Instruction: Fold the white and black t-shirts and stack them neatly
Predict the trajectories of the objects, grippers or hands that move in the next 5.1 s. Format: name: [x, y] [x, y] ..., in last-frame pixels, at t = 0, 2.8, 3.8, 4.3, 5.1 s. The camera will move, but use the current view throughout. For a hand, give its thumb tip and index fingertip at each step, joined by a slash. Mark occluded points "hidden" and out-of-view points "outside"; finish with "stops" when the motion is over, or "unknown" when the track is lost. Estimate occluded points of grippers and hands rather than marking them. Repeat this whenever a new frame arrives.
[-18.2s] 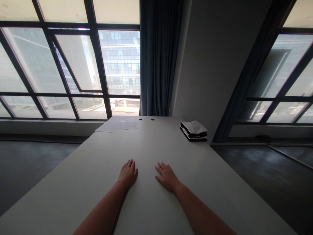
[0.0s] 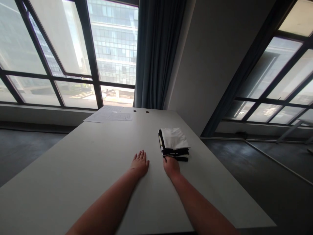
white t-shirt: [174, 138] [147, 145] [142, 147] [144, 145] [142, 147]
plain black t-shirt: hidden [146, 158] [153, 136] stops
stack of folded black and white t-shirts: [174, 148] [145, 157] [149, 158] stops
right hand: [164, 158]/[165, 161] [162, 153]/[159, 153] [153, 162]/[152, 154] [155, 159]/[154, 160] [159, 158]/[162, 148]

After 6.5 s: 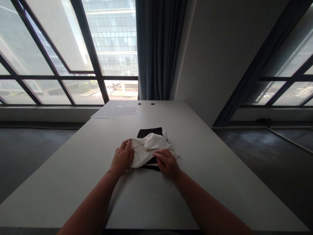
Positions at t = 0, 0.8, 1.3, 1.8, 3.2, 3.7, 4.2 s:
white t-shirt: [148, 148] [149, 153] [96, 118] hidden [102, 129] stops
plain black t-shirt: [149, 133] [149, 133] [149, 133] [149, 133] [132, 138] [145, 134] [134, 144]
left hand: [132, 148]/[131, 139] [139, 157]/[139, 156] [87, 94]/[88, 95] unknown
right hand: [157, 158]/[150, 154] [150, 177]/[149, 176] [141, 195]/[134, 188] [141, 187]/[135, 184] [155, 155]/[153, 153] [148, 163]/[146, 153] [150, 161]/[149, 162]

